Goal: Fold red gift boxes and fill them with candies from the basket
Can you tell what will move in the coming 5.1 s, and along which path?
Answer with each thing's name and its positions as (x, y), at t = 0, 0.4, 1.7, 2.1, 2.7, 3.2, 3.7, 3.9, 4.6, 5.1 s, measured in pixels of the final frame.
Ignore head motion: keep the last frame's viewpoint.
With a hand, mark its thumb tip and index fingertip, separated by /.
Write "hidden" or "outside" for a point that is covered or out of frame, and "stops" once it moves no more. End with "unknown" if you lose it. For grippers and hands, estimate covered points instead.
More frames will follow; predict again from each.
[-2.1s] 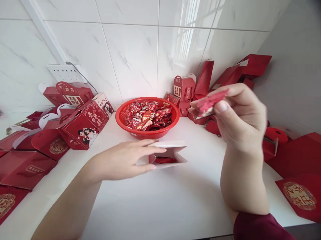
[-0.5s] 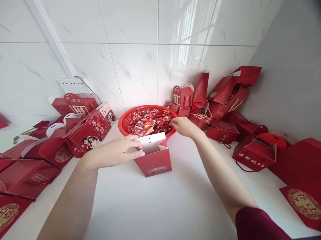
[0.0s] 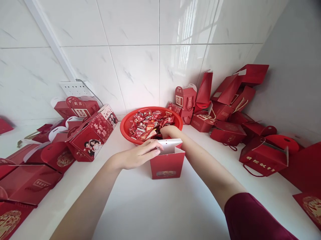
shiny red candy with gold emblem: hidden hidden hidden hidden hidden hidden hidden hidden (167, 120) (217, 112)
left hand: (160, 151)/(164, 154) (160, 151)/(163, 155) (159, 150)/(162, 154) (160, 150)/(162, 155) (160, 149)/(163, 154) (160, 149)/(163, 154) (160, 149)/(162, 154) (160, 149)/(162, 154) (159, 148)/(163, 153) (162, 166)/(167, 160)
right hand: (163, 140)/(164, 139) (157, 134)/(159, 133) (162, 128)/(164, 127) (160, 134)/(161, 130) (161, 112)/(156, 118) (161, 122)/(162, 121) unknown

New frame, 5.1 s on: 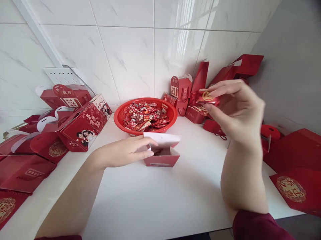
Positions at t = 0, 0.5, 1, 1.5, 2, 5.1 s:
tall red gift box with fold-over lid: (162, 153) (163, 154) (160, 149) (159, 151) (153, 157) (111, 105)
red gift box with gold lettering and cord handle: (269, 138) (269, 138) (269, 138) (269, 138) (269, 138) (253, 140)
shiny red candy with gold emblem: (206, 98) (233, 115) hidden hidden hidden hidden
left hand: (153, 152)/(159, 148) (150, 157)/(157, 153) (151, 137)/(155, 134) (151, 138)/(155, 125) (154, 151)/(156, 144) (167, 157)/(170, 146)
right hand: (206, 106)/(212, 95) (226, 126)/(258, 103) (166, 128)/(162, 131) (168, 141)/(161, 130) (153, 144)/(149, 142) (260, 129)/(259, 135)

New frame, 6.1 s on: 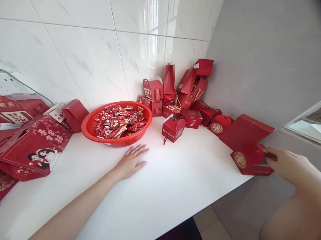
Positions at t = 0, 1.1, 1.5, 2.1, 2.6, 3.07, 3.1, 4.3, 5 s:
red gift box with gold emblem and rounded flaps: hidden (139, 161) (138, 161) (137, 164) (136, 169) (136, 171) (136, 171) (137, 168) (136, 173)

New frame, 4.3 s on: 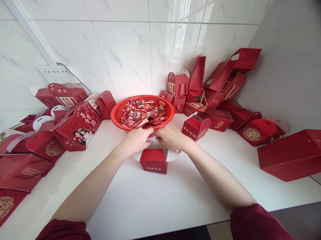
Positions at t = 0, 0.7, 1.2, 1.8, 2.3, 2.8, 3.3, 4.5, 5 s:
dark red candy packet with white heart: hidden hidden hidden hidden hidden hidden (149, 114) (152, 142) (148, 159)
left hand: (150, 141)/(151, 141) (149, 144)/(145, 150) (143, 144)/(135, 149) (129, 136)/(126, 122) (133, 135)/(133, 125) stops
right hand: (162, 139)/(160, 143) (159, 173)/(161, 167) (156, 164)/(161, 167) (166, 117)/(166, 123) (154, 128)/(153, 127) (156, 131)/(155, 128) (149, 116)/(144, 113) (148, 132)/(156, 139) (154, 126)/(155, 132)

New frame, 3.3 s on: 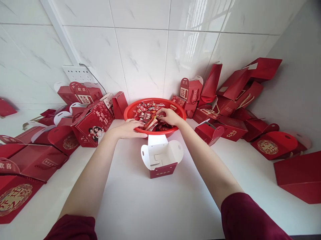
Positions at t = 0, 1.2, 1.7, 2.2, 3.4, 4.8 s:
dark red candy packet with white heart: (160, 116) (166, 144) (160, 161) stops
pink and white snack packet: hidden hidden hidden hidden (153, 124) (146, 120)
left hand: (146, 136)/(145, 126) (147, 136)/(145, 126) (147, 136)/(144, 125) (147, 127)/(145, 127) (146, 124)/(145, 129) (148, 123)/(147, 121)
right hand: (161, 118)/(156, 115) (166, 135)/(172, 142) (169, 129)/(169, 135) (162, 135)/(160, 135) (163, 113)/(161, 116) (156, 123)/(157, 129)

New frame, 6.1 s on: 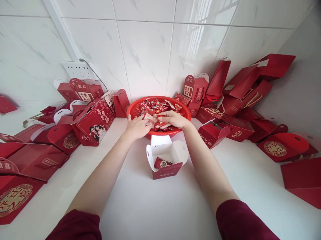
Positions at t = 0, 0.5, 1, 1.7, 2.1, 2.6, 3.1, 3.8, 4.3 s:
pink and white snack packet: (149, 119) (151, 119) (152, 117) (160, 121) stops
small red wrapped candy: (157, 118) (159, 115) (162, 130) (168, 156) stops
left hand: (151, 122)/(152, 121) (151, 122)/(152, 121) (151, 121)/(151, 120) (161, 123)/(158, 112) (161, 124)/(156, 110) (164, 123)/(160, 114) (166, 114)/(164, 116) (167, 107)/(163, 114) (161, 115)/(161, 113)
right hand: (158, 120)/(153, 118) (160, 111)/(159, 117) (161, 131)/(161, 134) (171, 116)/(173, 123) (172, 116)/(174, 123) stops

